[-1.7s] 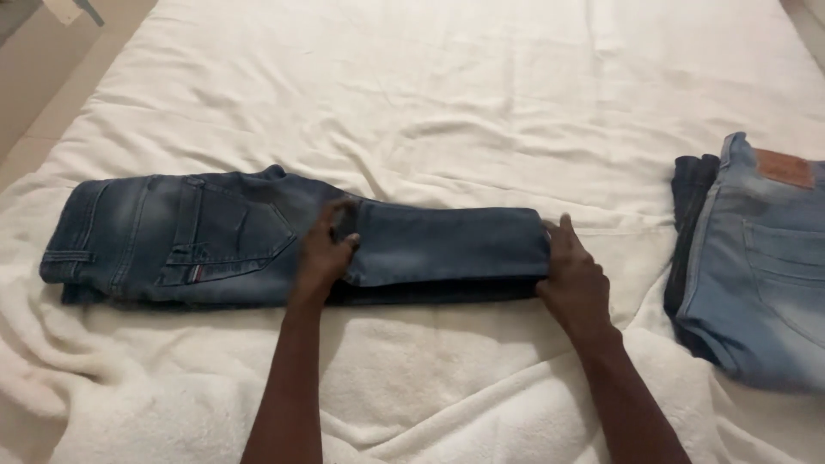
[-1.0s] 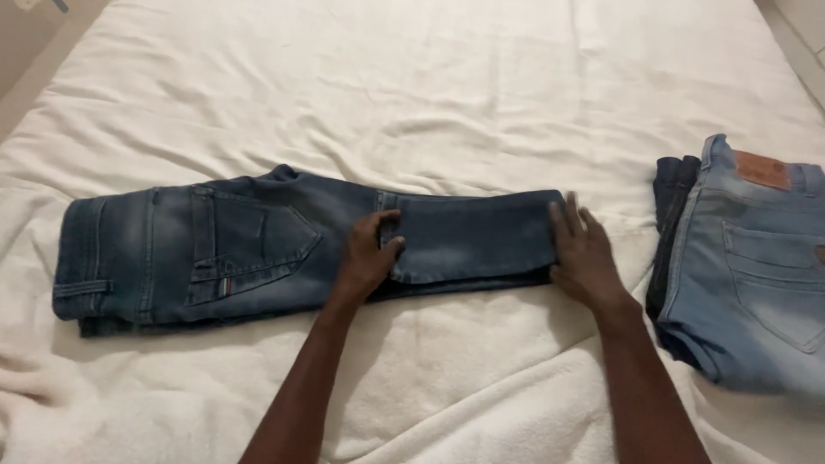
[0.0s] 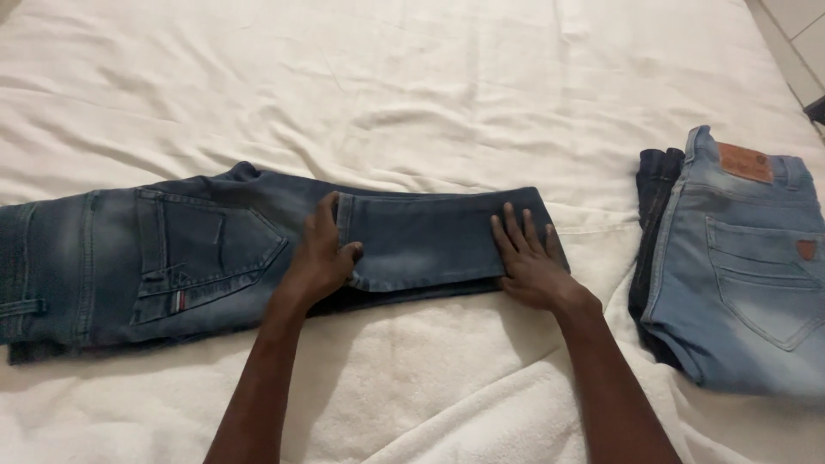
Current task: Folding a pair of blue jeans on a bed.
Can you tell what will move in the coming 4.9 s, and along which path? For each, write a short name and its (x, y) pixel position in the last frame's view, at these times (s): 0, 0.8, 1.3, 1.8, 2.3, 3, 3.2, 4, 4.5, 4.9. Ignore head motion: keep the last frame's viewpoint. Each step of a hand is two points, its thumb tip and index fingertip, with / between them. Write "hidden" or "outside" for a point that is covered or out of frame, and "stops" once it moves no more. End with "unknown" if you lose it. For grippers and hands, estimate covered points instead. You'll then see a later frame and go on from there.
dark blue jeans: (277, 253) (295, 269) (295, 269) (295, 269) (295, 269) (299, 273) (308, 269) (423, 247) (411, 258) (406, 262)
left hand: (361, 247)/(335, 195) (417, 263)/(396, 217) (407, 257)/(374, 209) (356, 238)/(356, 209) (362, 232)/(377, 198) (386, 239)/(346, 200) (366, 236)/(340, 202) (472, 231)/(457, 204) (461, 242)/(446, 220) (494, 248)/(481, 207)
right hand: (504, 283)/(495, 218) (422, 270)/(423, 224) (503, 225)/(516, 191) (501, 224)/(526, 181) (460, 225)/(478, 181) (524, 223)/(541, 227) (524, 230)/(531, 229) (601, 212)/(621, 198) (514, 242)/(529, 205) (560, 269)/(571, 224)

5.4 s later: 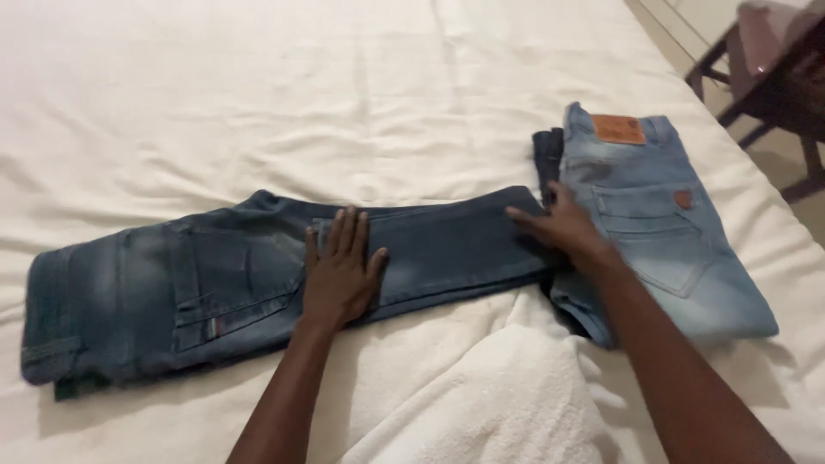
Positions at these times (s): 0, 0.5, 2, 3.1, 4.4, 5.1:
dark blue jeans: (294, 276) (385, 248) (310, 267) (279, 270) (297, 267) (293, 271)
left hand: (384, 250)/(362, 211) (430, 234)/(409, 202) (220, 265)/(157, 268) (232, 269)/(170, 233) (185, 264)/(151, 260) (277, 278)/(263, 232)
right hand: (508, 213)/(553, 186) (620, 183)/(625, 155) (379, 210)/(412, 187) (342, 283)/(342, 273) (358, 228)/(414, 192) (299, 266)/(307, 215)

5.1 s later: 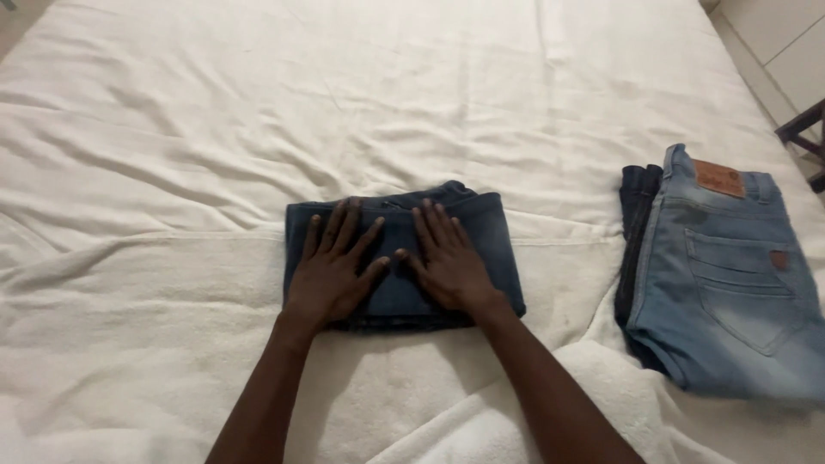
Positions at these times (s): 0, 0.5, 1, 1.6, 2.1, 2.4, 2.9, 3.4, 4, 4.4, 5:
dark blue jeans: (400, 258) (400, 258) (410, 257) (392, 231) (375, 286) (375, 286) (375, 286) (375, 294) (369, 290) (367, 286) (356, 305)
left hand: (386, 262)/(379, 217) (366, 251)/(343, 200) (338, 221)/(286, 212) (251, 248)/(272, 228) (367, 312)/(362, 255) (367, 309)/(359, 251) (339, 280)/(334, 234) (314, 258)/(271, 213) (307, 248)/(253, 220) (309, 247)/(248, 244) (256, 228)/(286, 242)
right hand: (403, 254)/(415, 208) (446, 229)/(457, 193) (491, 212)/(513, 210) (526, 248)/(539, 220) (390, 327)/(389, 274) (373, 281)/(374, 230) (412, 265)/(430, 218) (305, 348)/(323, 292) (353, 289)/(347, 244) (402, 276)/(409, 227) (252, 354)/(310, 268)

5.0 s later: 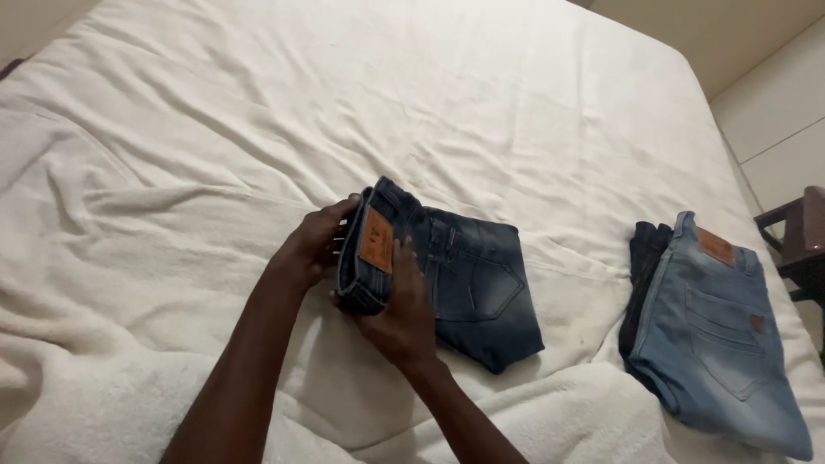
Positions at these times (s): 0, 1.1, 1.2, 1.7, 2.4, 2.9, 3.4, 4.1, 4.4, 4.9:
dark blue jeans: (438, 277) (409, 273) (400, 270) (422, 254) (422, 254) (422, 254) (418, 260) (425, 237) (371, 226) (317, 234)
left hand: (355, 194)/(364, 215) (259, 186)/(219, 151) (333, 195)/(298, 152) (436, 276)/(436, 230) (461, 301)/(446, 236) (452, 286)/(444, 245) (450, 287)/(442, 245) (413, 136)/(433, 183) (343, 171)/(354, 174) (237, 188)/(188, 179)
right hand: (336, 300)/(402, 238) (602, 321)/(599, 309) (606, 304)/(640, 306) (436, 274)/(444, 236) (496, 259)/(513, 229) (578, 274)/(628, 276) (598, 288)/(623, 305) (497, 222)/(526, 198) (409, 271)/(413, 226) (332, 315)/(338, 250)

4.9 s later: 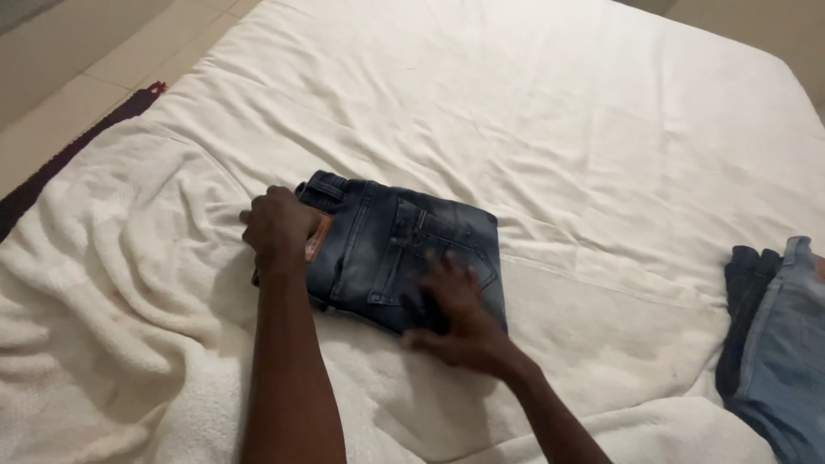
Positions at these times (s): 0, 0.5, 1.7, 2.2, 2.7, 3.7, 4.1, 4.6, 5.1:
dark blue jeans: (389, 258) (402, 259) (512, 295) (515, 301) (516, 290) (497, 302) (502, 305) (506, 304) (824, 301)
left hand: (322, 216)/(281, 208) (356, 201)/(298, 188) (504, 278)/(494, 231) (464, 272)/(392, 235) (465, 202)/(470, 164) (500, 265)/(495, 223) (487, 259)/(439, 217) (476, 277)/(454, 213) (798, 283)/(770, 171)
right hand: (409, 339)/(415, 276) (491, 249)/(479, 268) (545, 283)/(575, 248) (589, 272)/(614, 269) (615, 312)/(614, 308) (509, 269)/(524, 228) (530, 263)/(565, 231) (531, 276)/(541, 229) outside

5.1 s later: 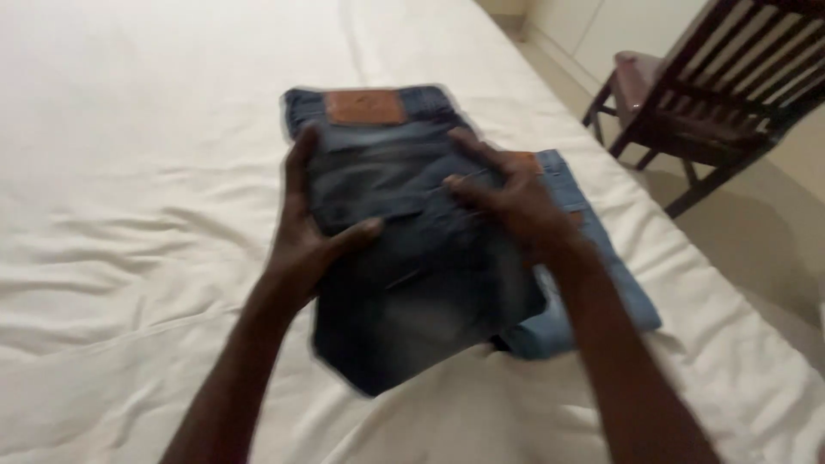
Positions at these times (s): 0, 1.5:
dark blue jeans: (410, 232) (564, 241)
left hand: (380, 229)/(314, 127) (514, 347)/(506, 289)
right hand: (447, 188)/(454, 133) (517, 317)/(523, 277)

